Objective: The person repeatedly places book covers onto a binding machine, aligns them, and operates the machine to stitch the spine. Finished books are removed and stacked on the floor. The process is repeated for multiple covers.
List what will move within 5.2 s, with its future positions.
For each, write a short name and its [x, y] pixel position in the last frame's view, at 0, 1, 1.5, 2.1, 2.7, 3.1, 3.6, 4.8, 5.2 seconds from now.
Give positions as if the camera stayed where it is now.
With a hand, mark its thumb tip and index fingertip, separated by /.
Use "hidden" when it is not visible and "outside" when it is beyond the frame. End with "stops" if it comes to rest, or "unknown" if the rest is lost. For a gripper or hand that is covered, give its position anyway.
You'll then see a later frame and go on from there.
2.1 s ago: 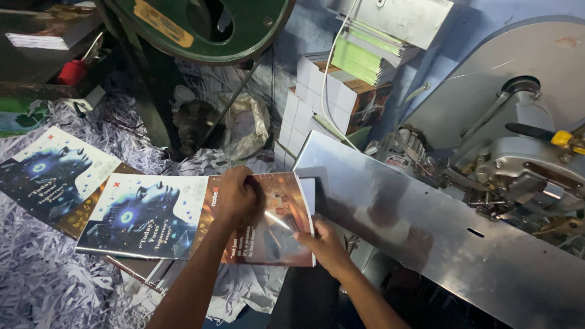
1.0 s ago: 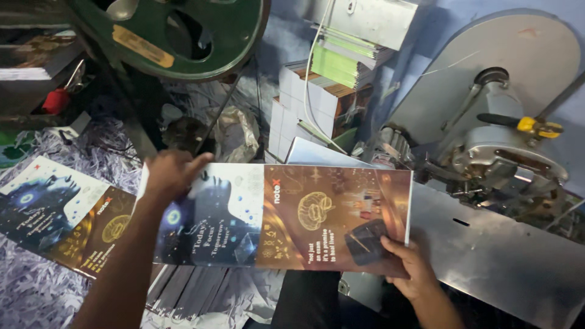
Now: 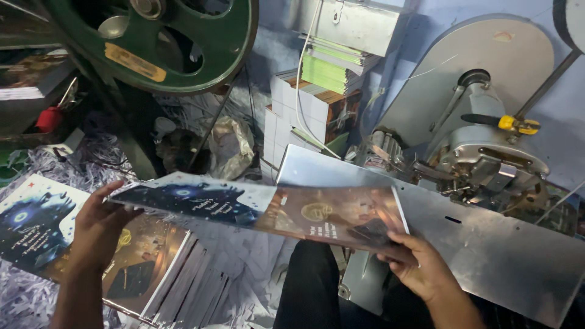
blue and brown covered notebook: [265, 210] [255, 216] [239, 173] [266, 154] [254, 142] [247, 150] [262, 169] [269, 174] [272, 174]
left hand: [129, 208]/[124, 185] [120, 166]/[114, 146] [99, 115]/[88, 98] [167, 88]/[165, 73] [145, 77]/[141, 66] [139, 81]/[144, 72] [180, 110]/[180, 100] [198, 118]/[199, 108] [198, 122]/[200, 110]
right hand: [392, 234]/[385, 226] [403, 240]/[391, 240] [374, 211]/[361, 202] [375, 189]/[364, 179] [368, 184]/[354, 174] [362, 178]/[351, 169] [359, 190]/[355, 186] [355, 221]/[369, 235] [334, 186]/[350, 157]

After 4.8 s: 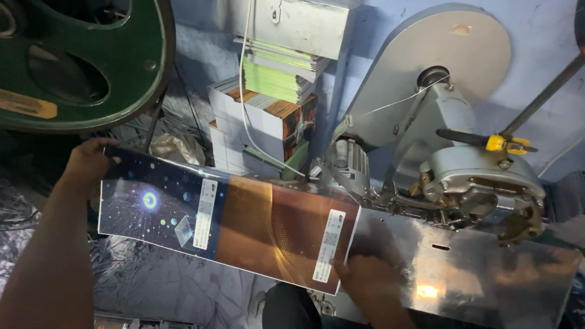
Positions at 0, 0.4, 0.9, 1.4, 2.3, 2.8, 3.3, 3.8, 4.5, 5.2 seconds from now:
blue and brown covered notebook: [226, 219] [228, 221] [259, 231] [292, 242] [324, 252] [334, 255] [338, 255] [366, 264] [386, 267] [419, 273]
left hand: [121, 159]/[120, 145] [123, 163]/[123, 146] [154, 177]/[158, 161] [188, 185]/[193, 167] [217, 195]/[223, 178] [225, 195]/[231, 178] [229, 195]/[234, 177] [252, 200]/[257, 182] [268, 204]/[273, 186] [294, 213]/[299, 191]
right hand: [336, 261]/[354, 275] [307, 234]/[321, 196] [340, 248]/[357, 217] [387, 265]/[405, 233] [439, 268]/[472, 231] [453, 270]/[486, 232] [457, 270]/[489, 234] [487, 279]/[523, 242] [504, 271]/[542, 242] [467, 260]/[486, 231]

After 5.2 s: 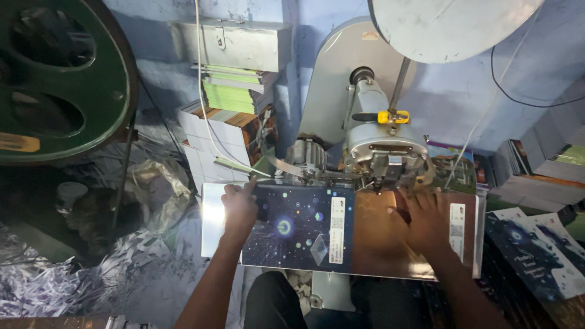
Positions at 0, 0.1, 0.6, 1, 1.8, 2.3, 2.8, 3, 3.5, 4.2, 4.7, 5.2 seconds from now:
blue and brown covered notebook: [356, 230] [357, 232] [363, 233] [387, 235] [403, 235] [423, 234] [434, 234] [437, 236] [457, 239] [472, 240] stops
left hand: [251, 199]/[253, 179] [252, 199]/[255, 180] [260, 199]/[249, 185] [279, 208]/[280, 195] [294, 210]/[298, 194] [312, 215]/[320, 196] [321, 218]/[332, 197] [326, 216]/[335, 199] [342, 229]/[347, 203] [351, 237]/[358, 212] stops
right hand: [389, 212]/[402, 186] [391, 212]/[404, 187] [387, 208]/[405, 188] [381, 212]/[395, 187] [386, 210]/[401, 185] [385, 214]/[398, 186] [396, 214]/[412, 191] [393, 215]/[410, 189] [380, 216]/[393, 189] [394, 216]/[409, 191] [406, 221]/[408, 192] [468, 226]/[460, 190]

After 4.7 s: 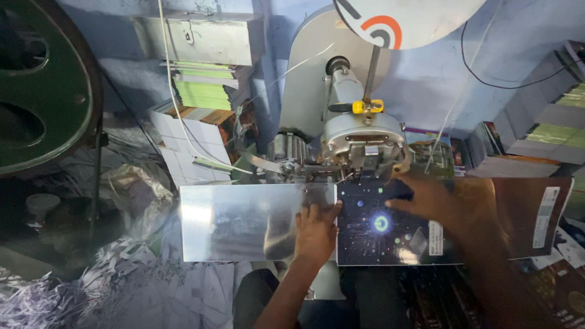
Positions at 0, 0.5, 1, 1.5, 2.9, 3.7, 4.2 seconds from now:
blue and brown covered notebook: [452, 221] [455, 221] [498, 220] [536, 244] [472, 224] [458, 226] [483, 239]
left hand: [335, 229]/[341, 203] [338, 228]/[341, 200] [340, 230]/[341, 197] [343, 230]/[343, 198] [435, 223]/[445, 227] [413, 211]/[433, 192] [427, 225]/[409, 217]
right hand: [389, 208]/[390, 179] [449, 208]/[440, 173] [487, 201]/[479, 174] [561, 244]/[568, 241] [532, 228]/[489, 204] [496, 222]/[462, 189] [496, 240]/[457, 210]

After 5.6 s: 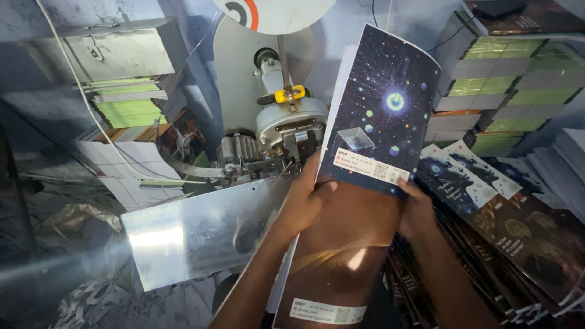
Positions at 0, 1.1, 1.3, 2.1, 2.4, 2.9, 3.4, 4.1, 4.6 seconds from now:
blue and brown covered notebook: [364, 187] [480, 178] [498, 188] [550, 176] [505, 210] [487, 212] stops
left hand: [333, 183]/[326, 148] [358, 204]/[357, 177] [347, 206]/[348, 181] [350, 205]/[346, 181] [352, 207]/[347, 182] [347, 208]/[345, 184] [288, 210]/[283, 206] [221, 226]/[220, 220] [193, 243]/[188, 229]
right hand: [402, 177]/[385, 167] [509, 184]/[513, 172] [520, 188]/[526, 177] [521, 180]/[521, 161] [464, 209]/[468, 182] [409, 195]/[413, 168] [332, 208]/[328, 186] [245, 219]/[232, 201] [207, 215]/[203, 185]

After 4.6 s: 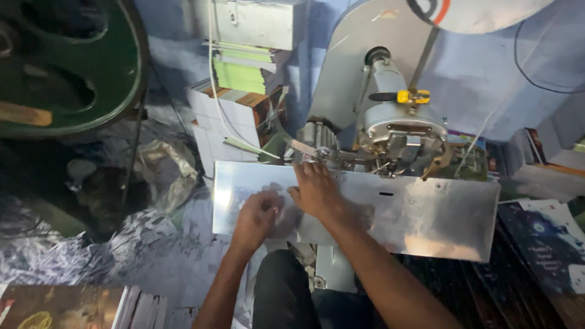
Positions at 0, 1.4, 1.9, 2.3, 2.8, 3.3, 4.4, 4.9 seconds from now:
blue and brown covered notebook: [55, 309] [55, 309] [55, 309] [55, 309] [55, 309] outside outside outside
left hand: [274, 211]/[273, 197] outside outside outside outside outside outside outside
right hand: [290, 191]/[296, 162] [289, 192]/[294, 165] [290, 191]/[295, 163] [290, 192]/[295, 164] [290, 192]/[295, 165] [290, 193]/[294, 164] [216, 268]/[225, 247] [182, 300]/[175, 287]

